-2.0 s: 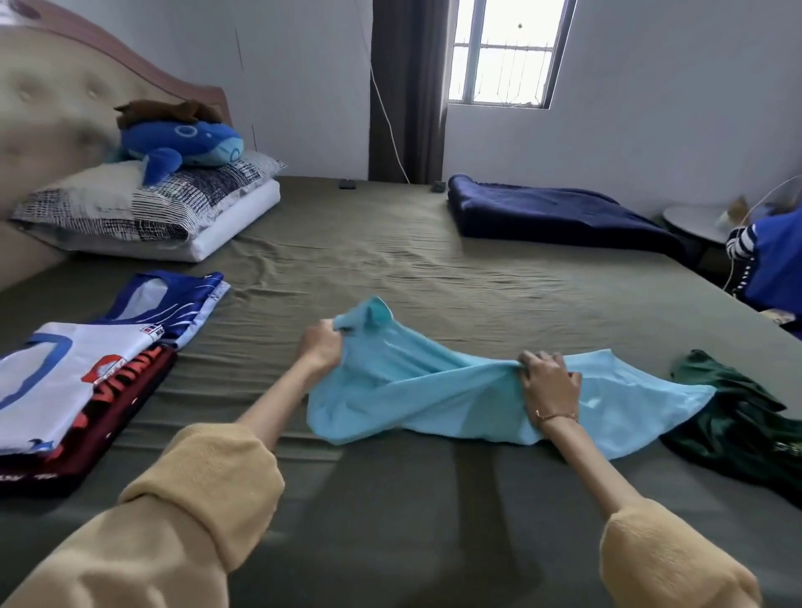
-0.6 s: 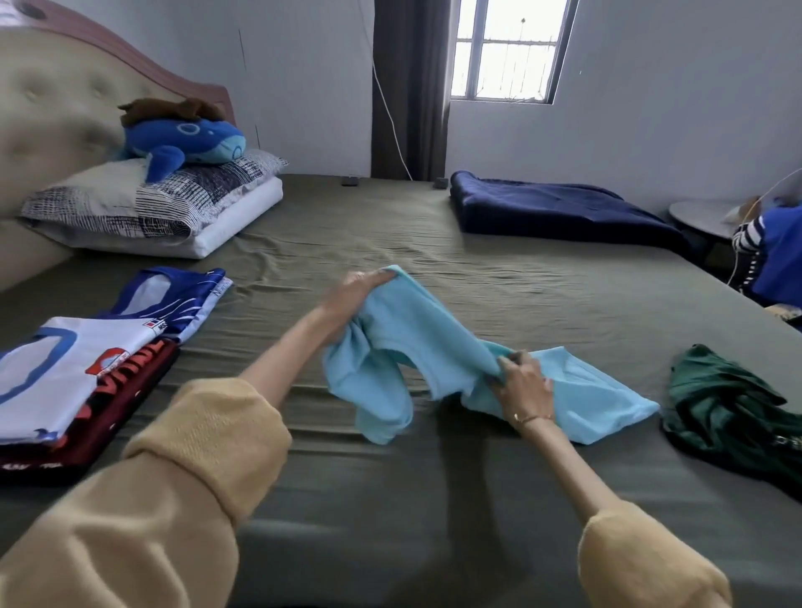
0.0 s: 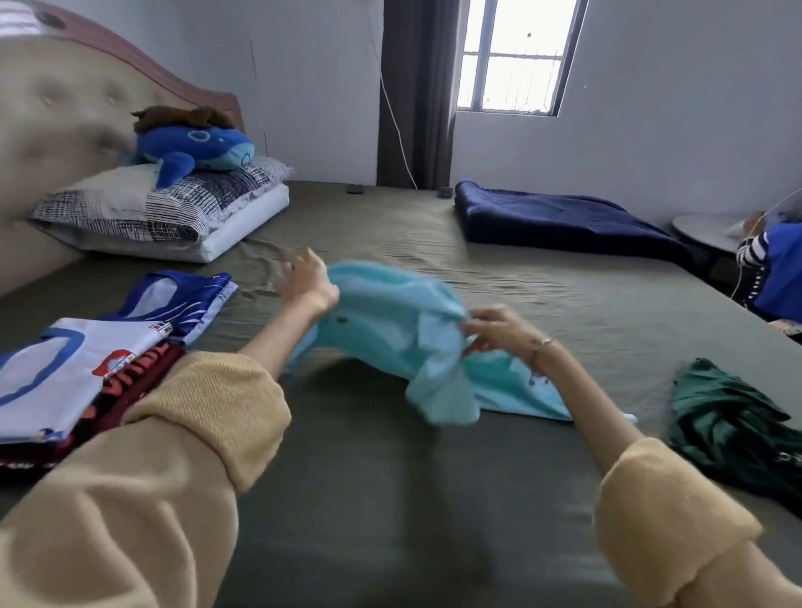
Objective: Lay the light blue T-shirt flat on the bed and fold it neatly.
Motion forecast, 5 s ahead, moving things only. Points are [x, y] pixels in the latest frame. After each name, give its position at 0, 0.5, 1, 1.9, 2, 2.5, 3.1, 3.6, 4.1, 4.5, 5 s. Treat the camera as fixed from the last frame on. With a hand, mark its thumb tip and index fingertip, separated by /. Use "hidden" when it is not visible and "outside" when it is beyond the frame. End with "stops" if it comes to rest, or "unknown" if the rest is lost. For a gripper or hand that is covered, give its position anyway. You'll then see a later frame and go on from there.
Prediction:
light blue T-shirt: [439, 351] [436, 393] [415, 393] [415, 394] [413, 390] [415, 386] [402, 388] [401, 389] [399, 379] [391, 288] [411, 215]
left hand: [322, 288]/[310, 263] [428, 446]/[398, 406] [312, 378]/[316, 365] [379, 400]/[381, 405] [375, 382]/[376, 394] [332, 413]/[334, 389] [292, 379]/[287, 385] [335, 415]/[318, 400] [332, 357]/[319, 364] [304, 218]/[295, 233] [292, 148]/[299, 143]
right hand: [458, 327]/[447, 329] [523, 447]/[510, 418] [535, 417]/[534, 395] [556, 444]/[563, 431] [559, 416]/[561, 402] [551, 369]/[550, 349] [513, 377]/[534, 368] [496, 382]/[517, 371] [488, 339]/[494, 330] [521, 246]/[508, 237] [558, 164]/[568, 157]

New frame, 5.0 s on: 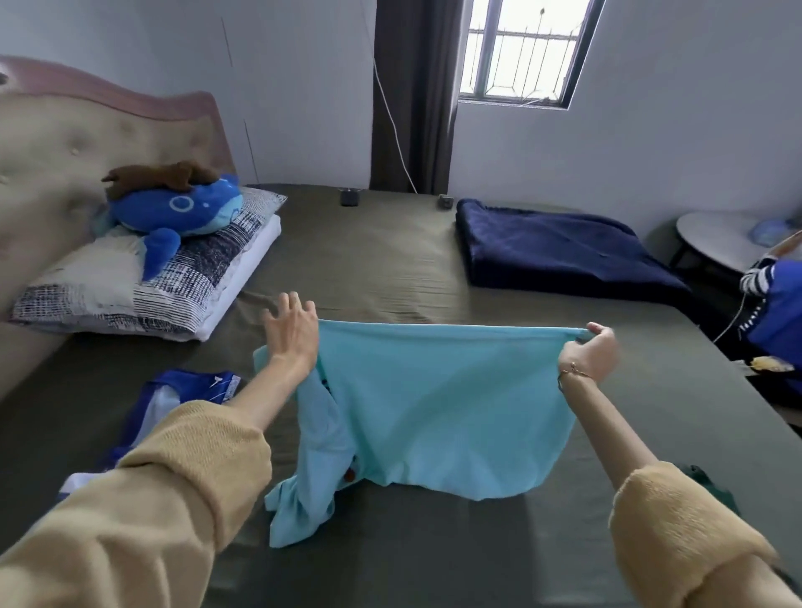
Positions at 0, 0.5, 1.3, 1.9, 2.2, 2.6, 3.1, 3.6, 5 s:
light blue T-shirt: [426, 404] [451, 267] [419, 415] [428, 476] [429, 489] [430, 491] [422, 462] [431, 448] [382, 426]
left hand: [296, 321]/[302, 304] [351, 179]/[348, 187] [327, 485]/[327, 463] [341, 565]/[345, 557] [345, 585]/[353, 568] [379, 485]/[379, 486] [395, 414]/[379, 399] [347, 367]/[336, 354] [323, 357]/[322, 371]
right hand: [580, 345]/[591, 328] [573, 223]/[606, 194] [559, 494]/[556, 489] outside/[598, 605] outside [549, 517]/[546, 512] [486, 416]/[492, 398] [407, 372]/[412, 372] [348, 338]/[349, 337]

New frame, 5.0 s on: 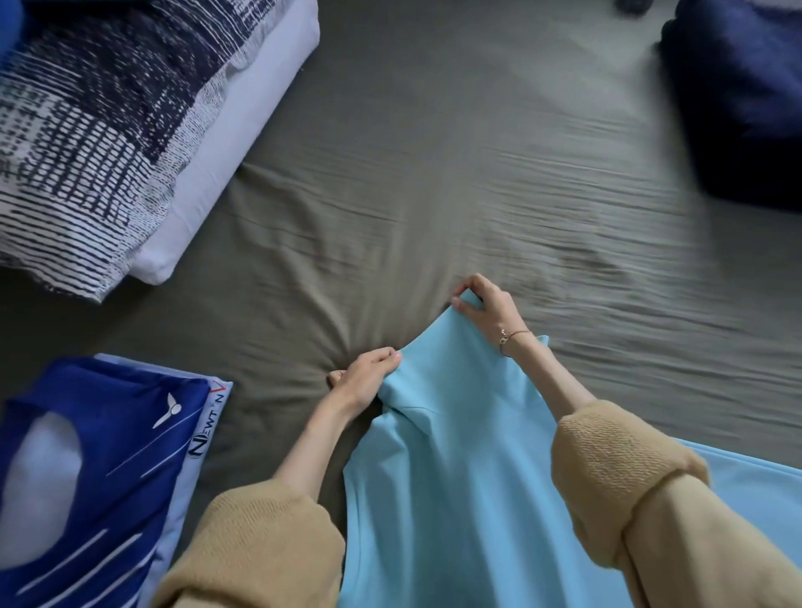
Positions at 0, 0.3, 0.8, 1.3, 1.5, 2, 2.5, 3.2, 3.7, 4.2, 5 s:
light blue T-shirt: [539, 552] [553, 583] outside outside outside outside outside outside outside outside outside
left hand: [406, 347]/[401, 373] [371, 357]/[388, 358] [336, 449]/[330, 463] [299, 562]/[283, 570] outside outside outside outside outside outside outside
right hand: [455, 301]/[456, 297] [454, 331]/[451, 314] [413, 386]/[386, 372] [368, 579]/[356, 567] outside outside outside outside outside outside outside

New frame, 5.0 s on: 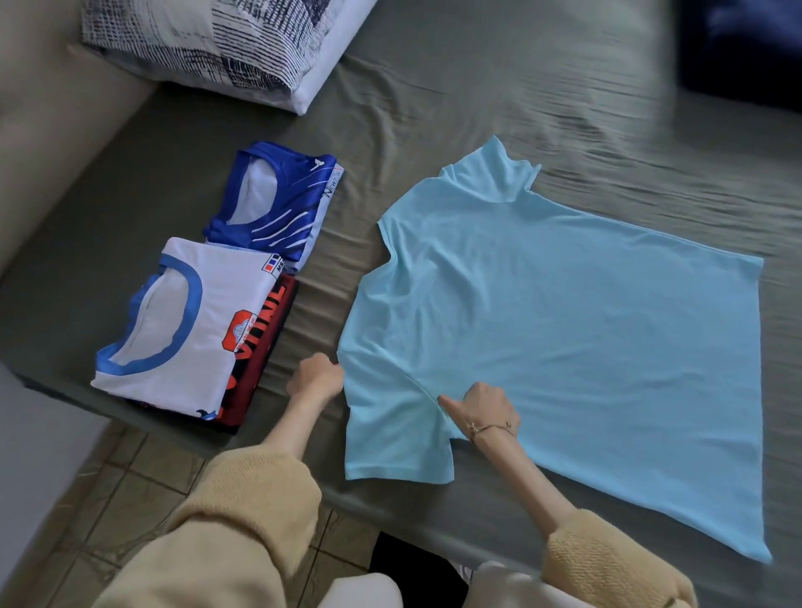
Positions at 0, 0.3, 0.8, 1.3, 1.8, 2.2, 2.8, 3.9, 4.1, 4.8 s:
light blue T-shirt: [551, 332] [546, 332] [536, 324] [532, 324] [531, 336] [526, 348] [532, 381] [514, 309] [512, 286] [506, 273]
left hand: [332, 368]/[327, 377] [374, 292]/[362, 308] [385, 260]/[366, 262] [410, 268]/[405, 254] [391, 333]/[382, 308] [375, 343]/[353, 311] [357, 385]/[349, 398] [434, 218]/[440, 200] [436, 171]/[423, 158] [438, 179]/[432, 190]
right hand: [453, 398]/[471, 413] [456, 382]/[457, 382] [453, 376]/[458, 375] [454, 373]/[455, 380] [401, 375]/[402, 341] [390, 391]/[393, 349] [377, 470]/[384, 440] [511, 220]/[503, 200] [515, 177]/[518, 156] [493, 140]/[501, 136]

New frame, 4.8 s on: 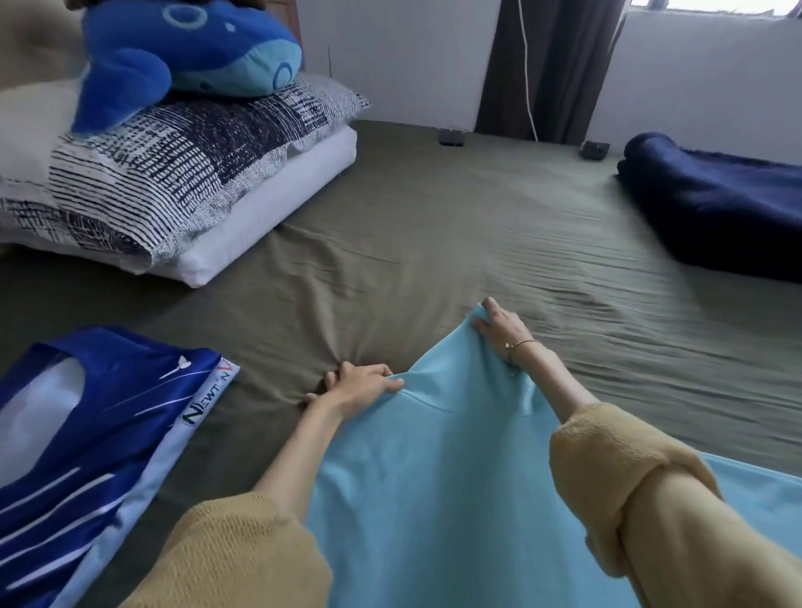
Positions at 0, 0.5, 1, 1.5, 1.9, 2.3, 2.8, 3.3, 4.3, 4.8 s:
light blue T-shirt: [533, 552] [539, 570] [564, 606] outside hidden outside outside outside outside outside
left hand: [398, 377]/[388, 395] [397, 383]/[384, 387] [394, 373]/[369, 353] outside unknown
right hand: [473, 319]/[483, 313] [502, 331]/[524, 348] [575, 391]/[574, 374] outside unknown

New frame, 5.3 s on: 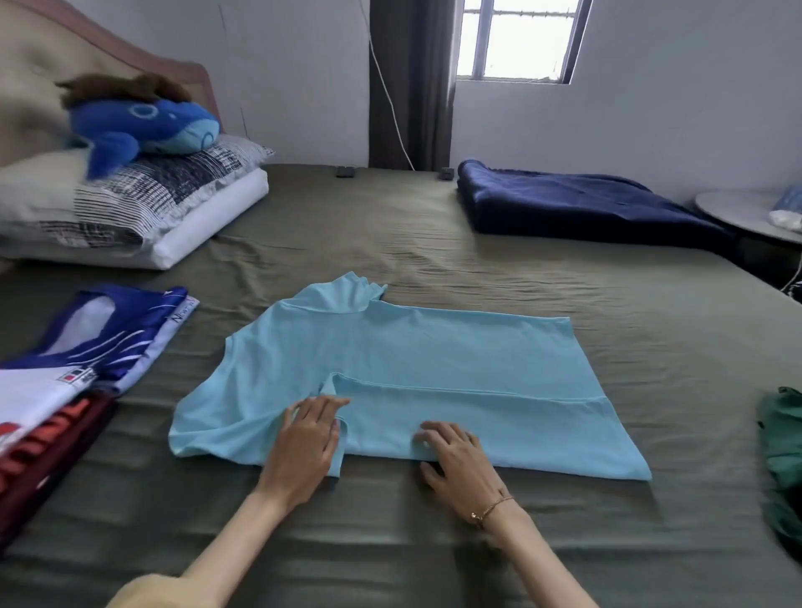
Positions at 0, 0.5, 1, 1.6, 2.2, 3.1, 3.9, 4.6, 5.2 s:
light blue T-shirt: [407, 382] [394, 377] [377, 373] [370, 378] [371, 374] [396, 381] [401, 396] [397, 505] [396, 506]
left hand: [335, 421]/[352, 406] [232, 436]/[243, 421] [233, 374]/[214, 393] [227, 386]/[210, 401] [224, 383]/[210, 401] [312, 451]/[327, 388] [276, 458]/[314, 402] [220, 598]/[280, 510] [295, 525]/[304, 518]
right hand: [423, 463]/[413, 446] [313, 430]/[309, 421] [300, 328]/[312, 336] [259, 409]/[269, 403] [291, 400]/[308, 365] [496, 466]/[501, 406] [548, 480]/[507, 419] outside/[527, 527] [564, 540]/[539, 524]

